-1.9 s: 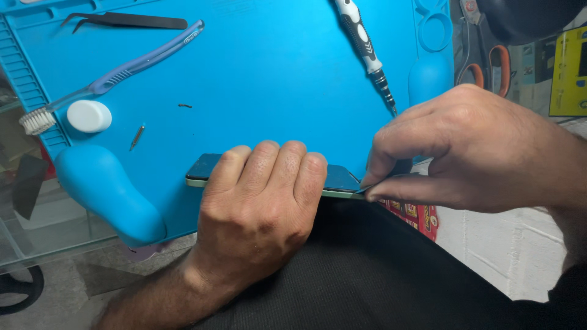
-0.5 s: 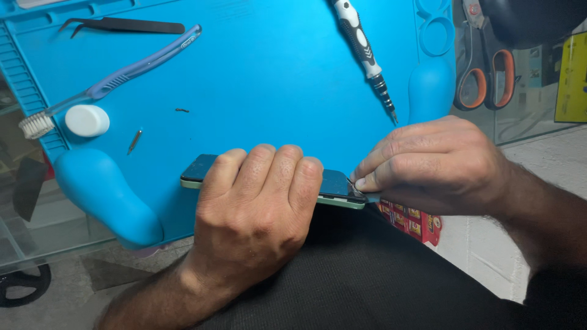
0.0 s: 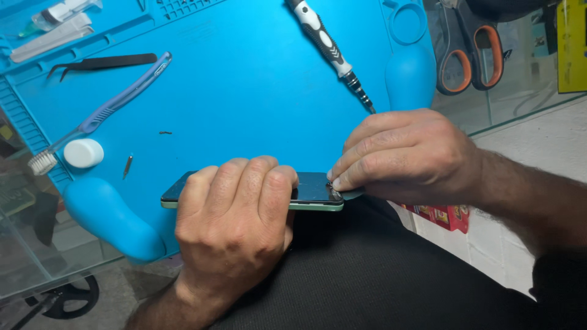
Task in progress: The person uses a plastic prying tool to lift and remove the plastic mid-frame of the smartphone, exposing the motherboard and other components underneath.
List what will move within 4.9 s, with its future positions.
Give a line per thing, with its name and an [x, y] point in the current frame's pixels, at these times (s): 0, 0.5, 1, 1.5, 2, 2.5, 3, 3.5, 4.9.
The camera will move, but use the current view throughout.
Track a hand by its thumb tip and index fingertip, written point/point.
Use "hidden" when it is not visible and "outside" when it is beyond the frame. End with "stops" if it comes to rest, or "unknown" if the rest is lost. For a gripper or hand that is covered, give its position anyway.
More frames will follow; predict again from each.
light green smartphone with back removed: [253, 191] [259, 189] [257, 189] [213, 204] [235, 189] [228, 193] [206, 139] [238, 144] [254, 152]
thin gray prying card: [349, 193] [343, 187] [342, 188] [250, 191] [275, 176] [259, 180] [297, 122] [313, 139] [325, 155]
left hand: [283, 166]/[284, 182] [274, 174]/[289, 180] [281, 177]/[288, 182] [215, 192]/[194, 183] [243, 187]/[212, 174] [231, 185]/[205, 179] [272, 174]/[192, 78] [282, 164]/[244, 85] [281, 180]/[265, 91]
right hand: [342, 191]/[338, 185] [337, 181]/[339, 179] [336, 179]/[339, 177] [262, 190]/[248, 188] [286, 175]/[280, 170] [275, 184]/[265, 177] [262, 124]/[263, 109] [286, 118]/[292, 127] [308, 134]/[309, 150]

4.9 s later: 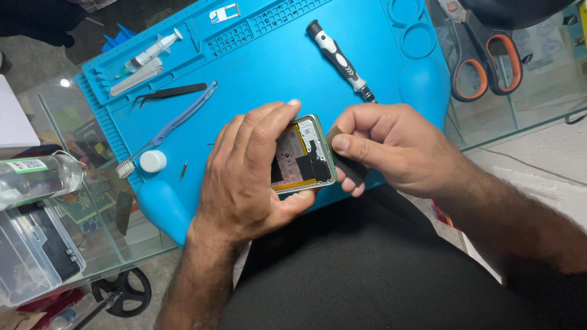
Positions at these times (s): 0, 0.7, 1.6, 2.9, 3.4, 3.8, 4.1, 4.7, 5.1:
light green smartphone with back removed: [288, 159] [289, 178] [287, 179] [280, 161] [285, 175] [286, 174] [288, 172] [291, 172] [292, 167]
thin gray prying card: [349, 161] [345, 189] [342, 188] [353, 143] [355, 179] [351, 176] [352, 173] [346, 180] [353, 160]
left hand: [311, 184]/[296, 109] [331, 193]/[306, 135] [329, 194]/[302, 139] [308, 188]/[301, 127] [318, 207]/[313, 138] [322, 206]/[314, 137] [322, 206]/[316, 137] [321, 203]/[319, 146] [325, 189]/[320, 140]
right hand: [333, 143]/[334, 157] [333, 177]/[335, 185] [339, 168]/[330, 178] [355, 126]/[351, 116] [341, 155]/[339, 151] [338, 150]/[333, 146] [335, 158]/[334, 147] [329, 160]/[327, 151] [326, 160]/[336, 143]

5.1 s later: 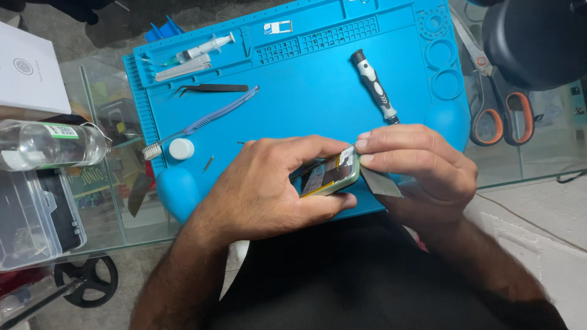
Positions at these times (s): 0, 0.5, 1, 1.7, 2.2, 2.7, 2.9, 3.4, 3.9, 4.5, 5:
light green smartphone with back removed: [319, 177] [320, 161] [328, 161] [331, 162] [290, 186] [291, 190] [290, 191] [291, 191] [286, 181] stops
thin gray prying card: [380, 180] [367, 159] [370, 163] [376, 168] [368, 164] [372, 167] [372, 177] [346, 186] [341, 184] [335, 190] [328, 190]
left hand: [348, 202]/[348, 157] [308, 163]/[310, 176] [307, 161]/[309, 182] [309, 161]/[313, 181] [306, 164]/[315, 182] [307, 160]/[317, 181] [314, 156]/[319, 181] [317, 159]/[321, 178] [277, 188]/[274, 198] [290, 197]/[274, 191] [292, 198]/[272, 194]
right hand: [354, 176]/[367, 161] [345, 155]/[352, 155] [352, 156]/[355, 155] [352, 158]/[359, 158] [356, 156]/[362, 160] [358, 150]/[361, 159] [359, 152]/[359, 158] [353, 163]/[347, 166] [339, 158]/[342, 163] [345, 159]/[345, 170] [333, 165]/[335, 177]

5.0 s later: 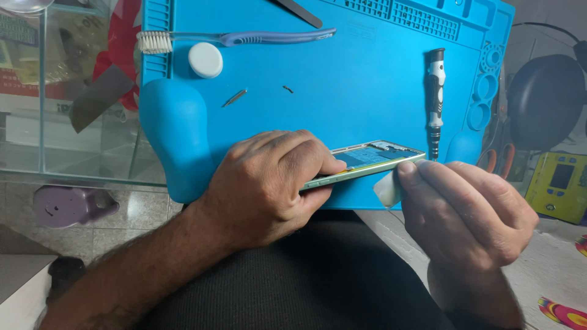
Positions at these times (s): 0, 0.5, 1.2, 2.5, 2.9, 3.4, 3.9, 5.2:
light green smartphone with back removed: [347, 166] [345, 168] [348, 167] [341, 170] [337, 171] [337, 171] [337, 173] [400, 184]
thin gray prying card: [389, 188] [385, 192] [360, 200] [338, 206] [322, 210] [313, 211] [311, 212] [453, 190]
left hand: [338, 182]/[332, 173] [331, 180]/[327, 174] [338, 182]/[332, 175] [298, 192]/[309, 176] [295, 174]/[309, 176] [297, 174]/[312, 176] [289, 180]/[308, 173] [419, 188]/[424, 173]
right hand: [409, 164]/[403, 176] [393, 169]/[400, 179] [378, 179]/[371, 188] [355, 192]/[352, 194] [344, 206]/[340, 203] [334, 207]/[332, 202] [331, 208]/[328, 202] [421, 168]/[439, 176]

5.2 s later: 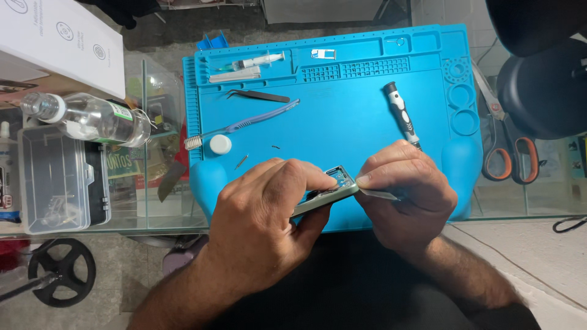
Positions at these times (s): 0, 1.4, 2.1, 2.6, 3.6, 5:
light green smartphone with back removed: [314, 195] [340, 189] [358, 199] [335, 191] [342, 190] [336, 195]
thin gray prying card: [380, 193] [403, 187] [388, 213] [463, 212] [355, 217] [346, 218]
left hand: [333, 196]/[327, 185] [331, 184]/[328, 188] [336, 188]/[341, 197] [342, 193]/[341, 180] [343, 185]/[334, 176] [335, 178]/[331, 178]
right hand: [349, 182]/[362, 185] [369, 174]/[382, 177] [377, 199]/[395, 190] [449, 182]/[488, 222] [354, 219]/[359, 207] [349, 220]/[341, 203]

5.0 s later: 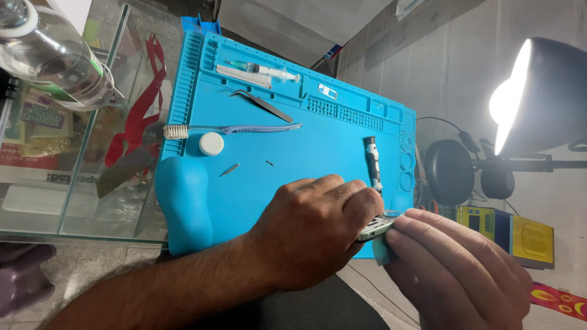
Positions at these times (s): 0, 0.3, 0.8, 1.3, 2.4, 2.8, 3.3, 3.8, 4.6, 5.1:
light green smartphone with back removed: [374, 225] [382, 222] [389, 221] [374, 228] [351, 217] [340, 216] [325, 226] [324, 228] [322, 221] [353, 226]
thin gray prying card: [382, 248] [393, 242] [409, 238] [416, 222] hidden hidden [364, 211] [373, 225] [369, 204] [389, 197]
left hand: [378, 210]/[369, 209] [376, 212]/[365, 217] [382, 221]/[372, 217] [362, 224]/[367, 219] [353, 228]/[348, 216] [331, 225]/[324, 207] [309, 237]/[295, 222] [310, 238]/[302, 203] [302, 231]/[303, 189] [339, 231]/[356, 198]
right hand: [379, 250]/[387, 235] [390, 241]/[398, 229] [399, 224]/[413, 221] [395, 214]/[403, 214] [393, 221]/[397, 227] [360, 199]/[358, 189] [350, 219]/[371, 206] [358, 228]/[385, 200] [365, 224]/[361, 199] [367, 215]/[372, 214]

